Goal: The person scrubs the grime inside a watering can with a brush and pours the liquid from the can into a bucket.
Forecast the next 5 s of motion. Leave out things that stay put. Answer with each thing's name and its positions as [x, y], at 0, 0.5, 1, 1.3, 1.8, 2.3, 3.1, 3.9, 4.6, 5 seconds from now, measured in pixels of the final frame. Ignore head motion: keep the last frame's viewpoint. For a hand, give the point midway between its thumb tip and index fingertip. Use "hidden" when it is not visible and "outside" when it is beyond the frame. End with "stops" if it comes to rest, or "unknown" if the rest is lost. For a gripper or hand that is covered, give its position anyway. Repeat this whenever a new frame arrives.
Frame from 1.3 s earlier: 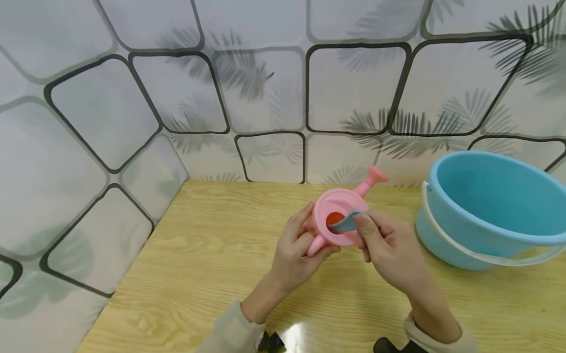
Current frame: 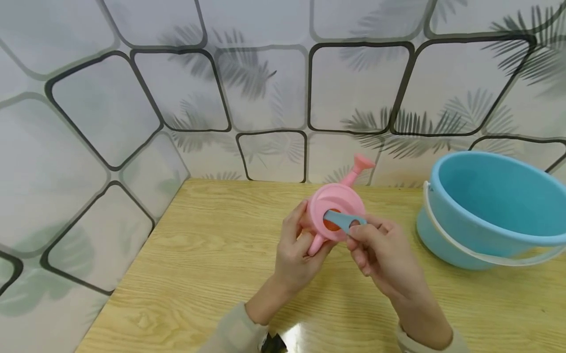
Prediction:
pink watering can: [335, 210] [334, 210] [334, 212] [334, 212] [335, 213] [338, 213] [342, 216] [344, 217] [339, 215] [338, 214]
right hand: [348, 233] [340, 228] [338, 226] [340, 226] [341, 225] [344, 227] [348, 238] [351, 235] [360, 231] [359, 231]

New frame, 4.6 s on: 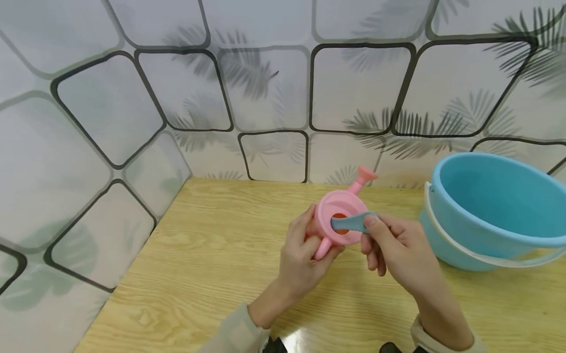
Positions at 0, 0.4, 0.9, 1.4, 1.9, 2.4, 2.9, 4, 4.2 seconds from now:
right hand: [361, 231] [360, 230] [366, 228] [365, 228] [359, 230] [362, 231] [354, 229] [363, 215] [359, 217]

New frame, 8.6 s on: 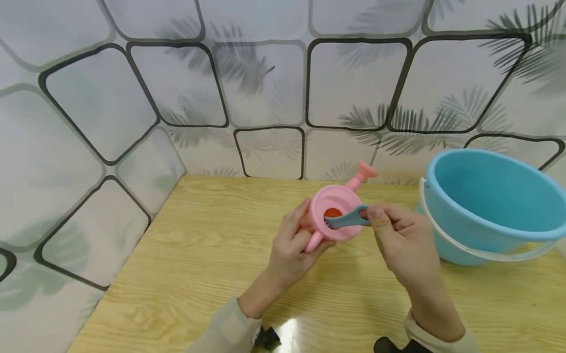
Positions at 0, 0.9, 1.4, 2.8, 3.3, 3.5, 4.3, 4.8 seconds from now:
pink watering can: [336, 211] [334, 210] [332, 209] [328, 206] stops
small blue brush: [348, 219] [343, 218] [340, 216] [337, 213] stops

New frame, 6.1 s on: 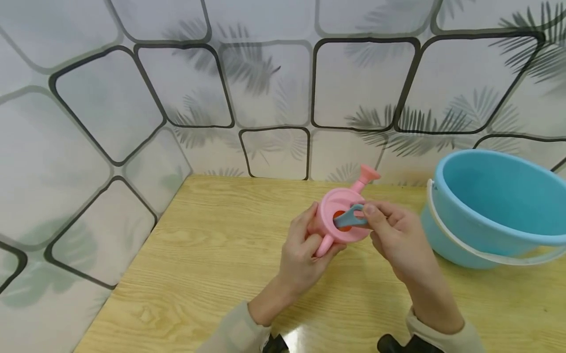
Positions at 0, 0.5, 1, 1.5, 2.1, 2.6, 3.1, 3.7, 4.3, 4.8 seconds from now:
pink watering can: [342, 214] [339, 212] [338, 209] [340, 210] [339, 212] [342, 213] [337, 209] stops
right hand: [358, 209] [358, 213] [358, 215] [356, 216] [346, 217] [346, 231] [351, 211] [347, 204] [344, 205] [341, 206]

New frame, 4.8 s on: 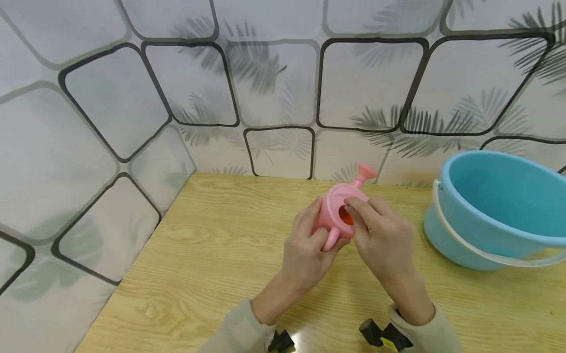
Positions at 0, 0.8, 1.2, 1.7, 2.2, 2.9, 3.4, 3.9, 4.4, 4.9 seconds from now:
right hand: [347, 206] [347, 207] [348, 207] [351, 205] [365, 205] [355, 209] stops

